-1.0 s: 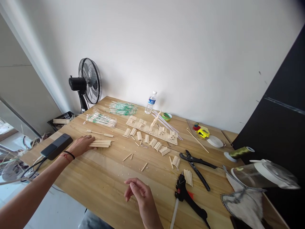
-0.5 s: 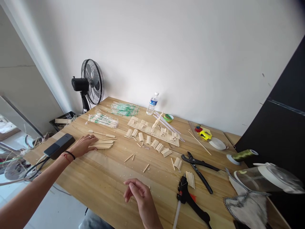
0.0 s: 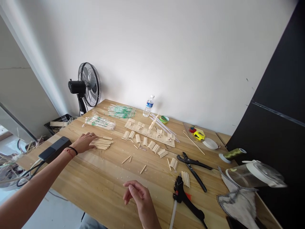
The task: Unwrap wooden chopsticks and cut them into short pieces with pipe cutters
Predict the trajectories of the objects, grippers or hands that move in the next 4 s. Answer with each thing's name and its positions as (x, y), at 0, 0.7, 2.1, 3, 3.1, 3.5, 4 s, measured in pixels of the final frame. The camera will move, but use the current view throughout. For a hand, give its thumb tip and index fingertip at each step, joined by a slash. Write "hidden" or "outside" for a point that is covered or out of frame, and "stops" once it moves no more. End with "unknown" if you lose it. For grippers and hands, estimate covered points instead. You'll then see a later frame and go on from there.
chopstick with short pieces glued at its ends: (102, 137) (101, 136) (114, 154) (132, 162) (132, 162) (135, 168) (137, 170)
single wooden chopstick: hidden (80, 177) (138, 173) (158, 158) (157, 158) (158, 164) (161, 166)
left hand: (95, 146)/(99, 139) (101, 135)/(101, 132) (116, 154)/(116, 157) (137, 163)/(136, 167) (138, 164)/(135, 169) (141, 170)/(138, 176) (143, 171)/(143, 179)
right hand: (129, 184)/(123, 187) (134, 186)/(127, 189) (142, 174)/(143, 177) (172, 152)/(170, 157) (171, 152)/(169, 157) (169, 156)/(167, 162) (152, 166)/(150, 165)

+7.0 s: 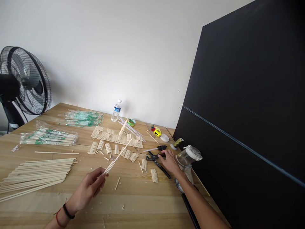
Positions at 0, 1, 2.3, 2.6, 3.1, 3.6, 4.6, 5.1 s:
chopstick with short pieces glued at its ends: (103, 174) (103, 174) (109, 183) (112, 187) (113, 184) (113, 185) (105, 180) (105, 180)
single wooden chopstick: (119, 156) (119, 156) (126, 162) (127, 165) (128, 166) (130, 166) (123, 159) (124, 158)
gray and black pipe cutter: (155, 159) (156, 157) (132, 164) (135, 164) (136, 164) (138, 165) (139, 165) (131, 175)
left hand: (108, 172)/(106, 181) (107, 173)/(106, 181) (115, 181)/(111, 193) (117, 184)/(114, 196) (117, 184)/(114, 193) (116, 184)/(114, 194) (110, 176)/(104, 190) (108, 178)/(102, 191)
right hand: (159, 155)/(161, 152) (158, 160)/(156, 157) (120, 169)/(118, 167) (122, 171)/(120, 170) (122, 172)/(122, 169) (123, 173)/(123, 171) (130, 168)/(127, 167) (134, 174)/(131, 170)

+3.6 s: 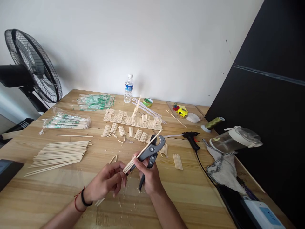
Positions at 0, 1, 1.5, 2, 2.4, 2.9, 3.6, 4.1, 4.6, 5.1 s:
chopstick with short pieces glued at its ends: (123, 172) (107, 170) (94, 180) (95, 187) (96, 187) (95, 179) (102, 165) (75, 190) stops
single wooden chopstick: (143, 151) (135, 144) (135, 143) (143, 149) (143, 150) (137, 144) (135, 147) (126, 145) (132, 147) (131, 148)
gray and black pipe cutter: (151, 153) (154, 152) (149, 159) (138, 161) (139, 160) (137, 156) (140, 152) (130, 164) (136, 167) (134, 167)
left hand: (127, 171)/(126, 179) (120, 162)/(116, 174) (116, 165)/(113, 177) (119, 170)/(116, 181) (119, 169)/(115, 179) (118, 165)/(111, 177) (114, 156)/(112, 162) (128, 167)/(130, 155) (133, 166)/(135, 158) (131, 166)/(133, 161)
right hand: (135, 159)/(136, 156) (143, 155)/(141, 153) (149, 160)/(145, 155) (150, 163)/(138, 153) (148, 165)/(137, 156) (141, 158)/(138, 157) (141, 155)/(145, 156) (131, 167)/(134, 165) (135, 168)/(138, 167) (135, 167)/(138, 166)

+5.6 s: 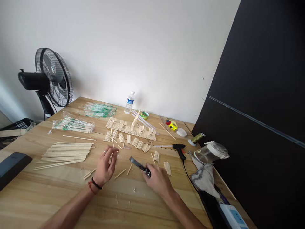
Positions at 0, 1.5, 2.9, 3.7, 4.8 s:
chopstick with short pieces glued at its ends: (95, 170) hidden (106, 193) (129, 167) (118, 157)
single wooden chopstick: (112, 140) (139, 160) (139, 162) (142, 162) (139, 157)
gray and black pipe cutter: (141, 167) (151, 157) (148, 159) (140, 167) (142, 161)
left hand: (115, 154)/(120, 153) (133, 170)/(127, 173) (134, 169)/(128, 179) (130, 168)/(128, 176) (123, 156)/(118, 165)
right hand: (144, 170)/(145, 173) (142, 157)/(140, 158) (137, 162)/(136, 163) (144, 166)/(138, 158) (142, 162)/(142, 164)

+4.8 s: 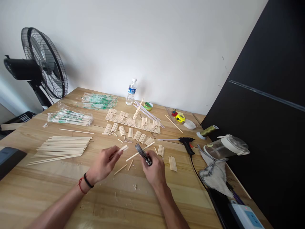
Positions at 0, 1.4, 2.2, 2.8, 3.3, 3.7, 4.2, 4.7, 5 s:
chopstick with short pieces glued at its ends: (117, 153) (102, 155) stops
single wooden chopstick: (140, 151) (136, 149) (135, 156) (134, 163) (146, 157) (144, 159) (145, 159) (143, 161) (143, 161)
gray and black pipe cutter: (144, 156) (139, 165) (136, 162) (147, 153) (161, 152) (160, 152) (158, 151) (153, 152) (153, 152)
short cut chopstick piece: (121, 170) (121, 170) (121, 170) (121, 170) (121, 170) (125, 161) (127, 161) (125, 165) (125, 165)
short cut chopstick piece: hidden hidden (126, 169) hidden hidden hidden (129, 162) (126, 166) (126, 166)
left hand: (121, 151)/(116, 161) (136, 160)/(138, 161) (125, 147)/(129, 149) (130, 166)/(130, 167) (121, 166)/(122, 169) (120, 165)/(123, 166) (122, 166)/(125, 166) (121, 170)/(133, 162) (123, 171)/(132, 167)
right hand: (143, 157)/(144, 159) (138, 163)/(141, 165) (143, 168)/(143, 167) (135, 158)/(134, 160) (150, 151)/(148, 153) (149, 152)/(147, 155) (148, 152)/(147, 156) (144, 154)/(143, 157) (144, 155)/(143, 157)

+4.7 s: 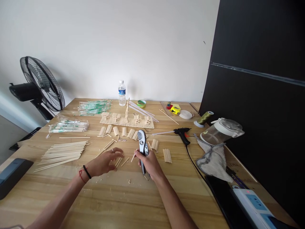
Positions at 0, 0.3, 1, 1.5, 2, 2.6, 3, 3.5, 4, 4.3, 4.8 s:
single wooden chopstick: (133, 156) (134, 156) (130, 160) (127, 164) (126, 165) (126, 165) (126, 164) (126, 164) (127, 164) (127, 164) (131, 161)
gray and black pipe cutter: (142, 147) (143, 147) (139, 149) (135, 152) (134, 152) (134, 152) (134, 152) (134, 152) (134, 152) (134, 152) (137, 150)
short cut chopstick piece: (119, 163) (119, 163) (126, 161) (125, 163) stops
left hand: (115, 168)/(126, 159) (117, 168)/(125, 164) (124, 165)/(128, 153) (125, 169)/(130, 156) stops
right hand: (133, 150)/(135, 153) (133, 150)/(135, 153) (129, 154)/(131, 157) (125, 156)/(129, 160) (125, 158)/(128, 163) (124, 158)/(130, 165) (124, 158)/(128, 162) (124, 158)/(129, 165) (124, 158)/(129, 165) (124, 158)/(129, 164) (128, 155)/(131, 158)

